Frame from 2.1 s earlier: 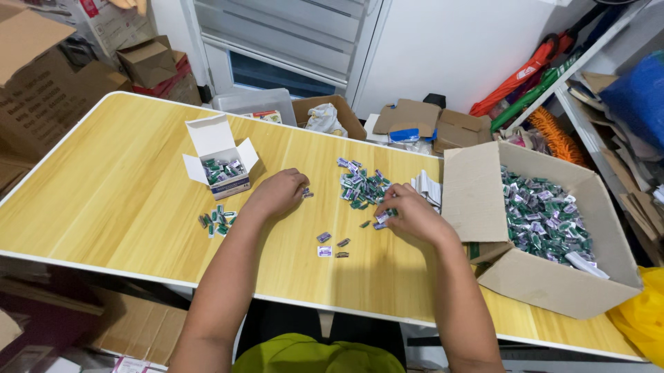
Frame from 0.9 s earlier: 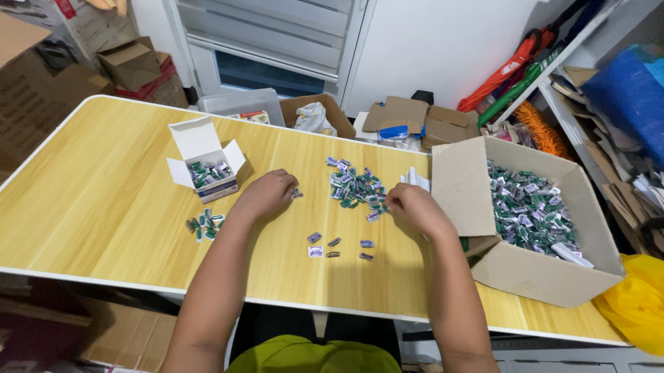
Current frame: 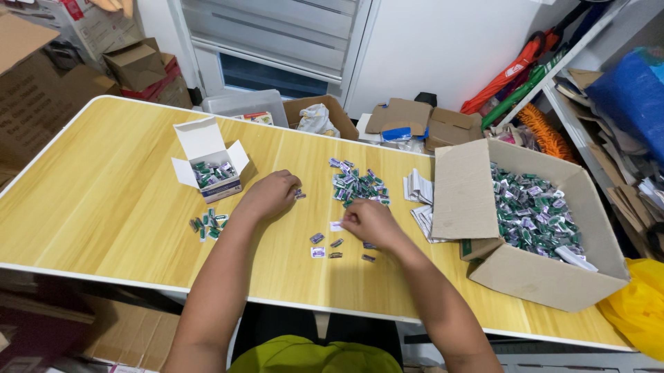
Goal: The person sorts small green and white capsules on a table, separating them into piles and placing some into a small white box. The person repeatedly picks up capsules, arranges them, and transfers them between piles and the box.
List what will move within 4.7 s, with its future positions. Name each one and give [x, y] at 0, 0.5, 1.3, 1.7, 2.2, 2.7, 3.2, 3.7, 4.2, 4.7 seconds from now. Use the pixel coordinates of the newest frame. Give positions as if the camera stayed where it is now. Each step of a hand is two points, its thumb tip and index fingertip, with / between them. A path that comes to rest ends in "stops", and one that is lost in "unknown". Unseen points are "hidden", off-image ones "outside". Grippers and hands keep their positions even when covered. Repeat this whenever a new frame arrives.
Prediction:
purple-grey capsule packet: [316, 237] [316, 237] [315, 238] [301, 216] hidden hidden hidden hidden hidden hidden
white and purple capsule packet: [319, 253] [319, 253] [319, 253] [319, 253] [302, 228] [299, 223] stops
dark green capsule packet: [335, 255] [335, 255] [335, 255] [335, 255] [309, 233] [309, 226] stops
dark purple capsule packet: [368, 258] [368, 258] [368, 258] [368, 258] [368, 258] [362, 253] [323, 229] [327, 233] stops
purple capsule packet: [369, 246] [369, 246] [369, 246] [369, 246] [369, 246] [366, 247] [328, 225] [331, 228] stops
white capsule packet: [336, 226] [323, 221] [299, 208] [299, 208] [299, 208] [299, 208] [299, 208] hidden hidden hidden
green and white capsule packet: hidden [333, 218] [309, 205] [309, 205] [309, 205] [309, 205] [309, 205] [309, 205] hidden hidden
left hand: [291, 191]/[296, 186] [294, 192]/[291, 190] [291, 188]/[290, 179] [288, 187]/[289, 178] [288, 185]/[289, 178] [290, 187]/[291, 179] [288, 191]/[285, 185] [301, 207]/[310, 201] [309, 205]/[315, 200] [307, 204]/[308, 200]
right hand: [342, 224]/[349, 222] [337, 216]/[341, 213] [335, 249]/[314, 240] [318, 233]/[308, 222] [309, 233]/[301, 222] [361, 259]/[359, 248] [325, 236]/[321, 225] [329, 240]/[326, 230] [332, 238]/[328, 228] [333, 237]/[329, 228]

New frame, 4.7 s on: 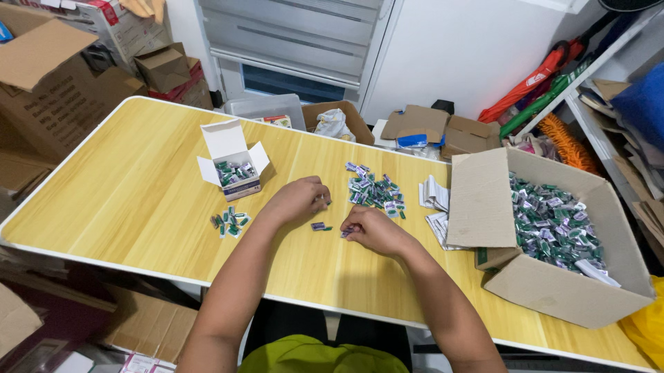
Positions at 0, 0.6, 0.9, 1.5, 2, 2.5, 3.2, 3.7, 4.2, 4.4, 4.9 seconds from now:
white and purple capsule packet: [317, 226] [317, 226] [317, 213] hidden hidden hidden hidden hidden hidden hidden hidden
green capsule packet: hidden hidden [376, 218] [376, 218] [376, 218] [376, 218] [377, 218] [358, 246] stops
green and purple capsule packet: hidden hidden hidden hidden hidden hidden hidden hidden [390, 222] [371, 234] [363, 244]
left hand: [323, 207]/[324, 203] [319, 182]/[316, 183] [317, 177]/[321, 183] [333, 208]/[328, 192] [323, 194]/[324, 190] [317, 184]/[311, 183] [328, 187]/[326, 186] [344, 238]/[345, 223] [350, 242]/[353, 236] [339, 233]/[342, 228] [345, 242]/[348, 234]
right hand: [348, 240]/[344, 231] [340, 238]/[336, 230] [320, 216]/[320, 209] [368, 194]/[367, 190] [385, 184]/[385, 180] [390, 187]/[391, 183] [374, 221]/[373, 214] [406, 205]/[404, 202] [394, 222]/[393, 217] [375, 232]/[375, 229] [409, 206]/[407, 202]

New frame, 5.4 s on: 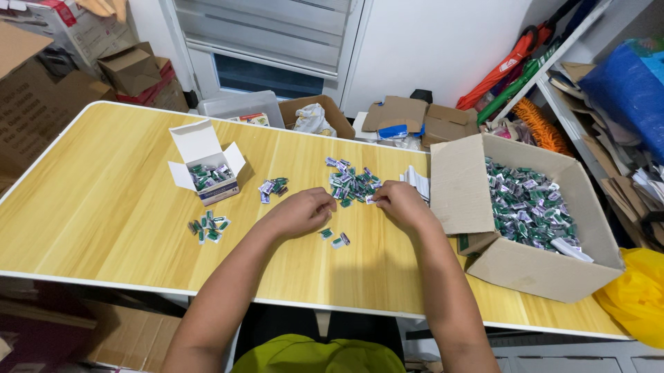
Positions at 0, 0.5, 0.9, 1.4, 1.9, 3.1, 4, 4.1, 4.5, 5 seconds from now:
white capsule packet: [370, 199] [353, 226] [353, 226] [353, 226] [353, 226] [353, 226] [338, 227] stops
green capsule packet: hidden [367, 224] [365, 225] [365, 225] [365, 225] [365, 225] [352, 230] [351, 230] hidden hidden
dark capsule packet: hidden hidden [379, 192] [371, 245] stops
purple and green capsule packet: hidden hidden hidden hidden hidden [375, 217] [330, 215] [329, 217] [326, 216] [323, 215]
left hand: [328, 214]/[330, 211] [324, 211]/[329, 207] [322, 209]/[324, 207] [320, 209]/[323, 206] [320, 208]/[322, 204] [317, 207]/[319, 203] [322, 215]/[328, 208] [322, 213]/[325, 211] [313, 211]/[317, 213] [316, 209]/[313, 210]
right hand: [378, 204]/[376, 201] [374, 218]/[368, 214] [380, 194]/[380, 189] [382, 207]/[382, 206] [376, 198]/[375, 192] [378, 213]/[373, 208] [345, 210]/[342, 210] [342, 217]/[338, 214] stops

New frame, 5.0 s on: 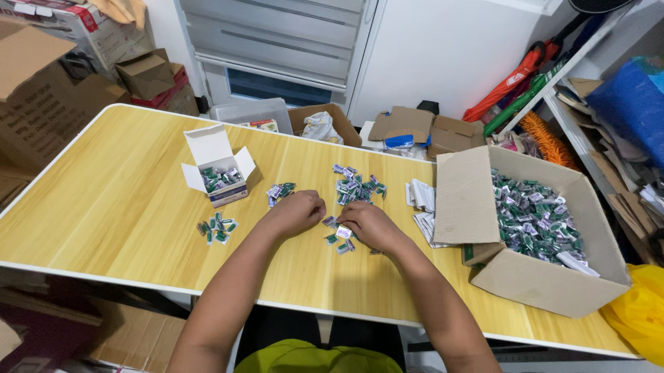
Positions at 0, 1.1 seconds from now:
left hand: [322, 215]/[319, 215] [329, 228]/[325, 218]

